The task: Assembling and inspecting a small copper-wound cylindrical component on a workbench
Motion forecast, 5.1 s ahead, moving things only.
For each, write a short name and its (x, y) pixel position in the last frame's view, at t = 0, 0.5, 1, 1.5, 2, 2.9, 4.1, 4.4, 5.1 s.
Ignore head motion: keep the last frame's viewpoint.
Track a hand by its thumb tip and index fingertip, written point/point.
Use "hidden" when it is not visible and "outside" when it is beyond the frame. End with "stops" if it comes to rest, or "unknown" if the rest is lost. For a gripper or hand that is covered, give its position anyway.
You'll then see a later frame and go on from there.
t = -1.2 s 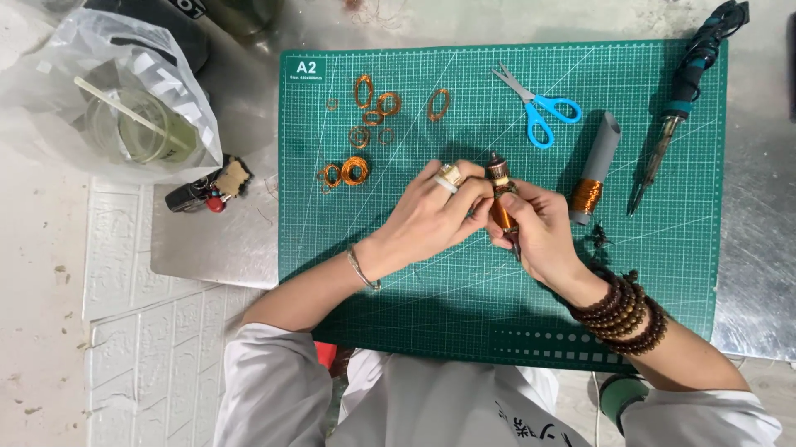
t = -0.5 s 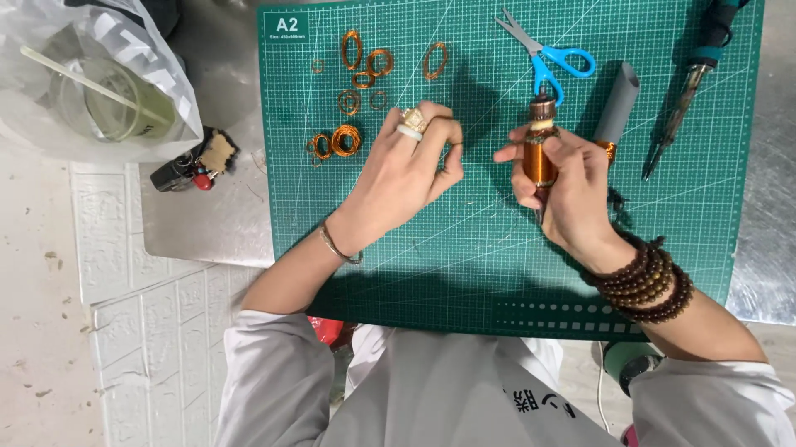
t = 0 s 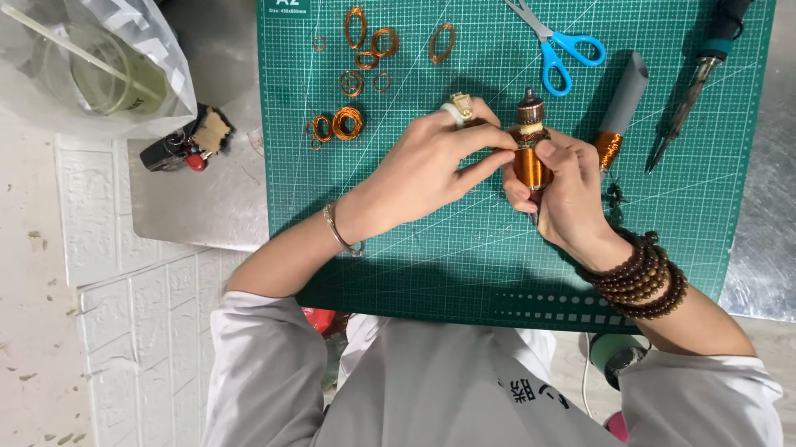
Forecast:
left hand: (505, 152)/(511, 149) (511, 153)/(511, 156) (523, 151)/(534, 149) (532, 154)/(529, 152) (532, 158)/(536, 147) (524, 154)/(528, 153) (512, 148)/(520, 141) (517, 146)/(522, 145) (522, 147)/(532, 144)
right hand: (538, 143)/(507, 143) (547, 150)/(520, 166) (543, 146)/(514, 158) (539, 138)/(484, 169) (533, 139)/(513, 176) (541, 146)/(504, 151) (539, 143)/(513, 153) (539, 139)/(515, 159) (544, 137)/(527, 156)

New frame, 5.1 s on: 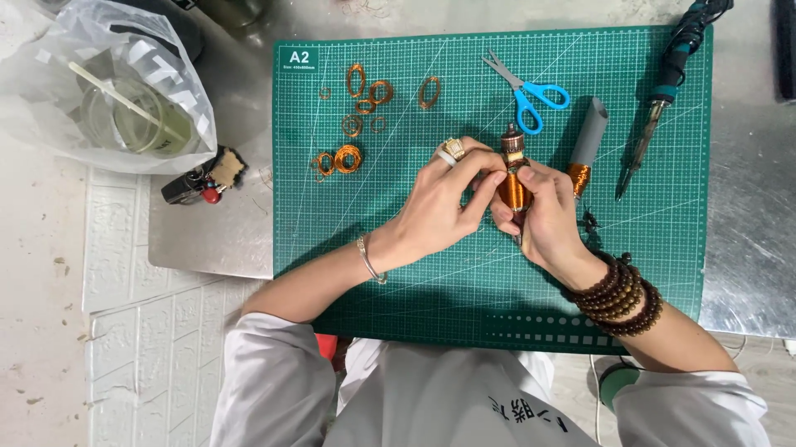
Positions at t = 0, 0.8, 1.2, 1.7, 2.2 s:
copper-wound motor armature: (515, 185) (509, 188) (501, 197) (496, 204) (491, 217)
left hand: (496, 174)/(505, 170) (489, 174)/(495, 175) (472, 181)/(493, 186) (464, 177)/(484, 189) (471, 201)/(486, 206)
right hand: (518, 166)/(505, 183) (516, 171)/(491, 178) (512, 182)/(475, 188) (502, 181)/(474, 212) (493, 192)/(467, 227)

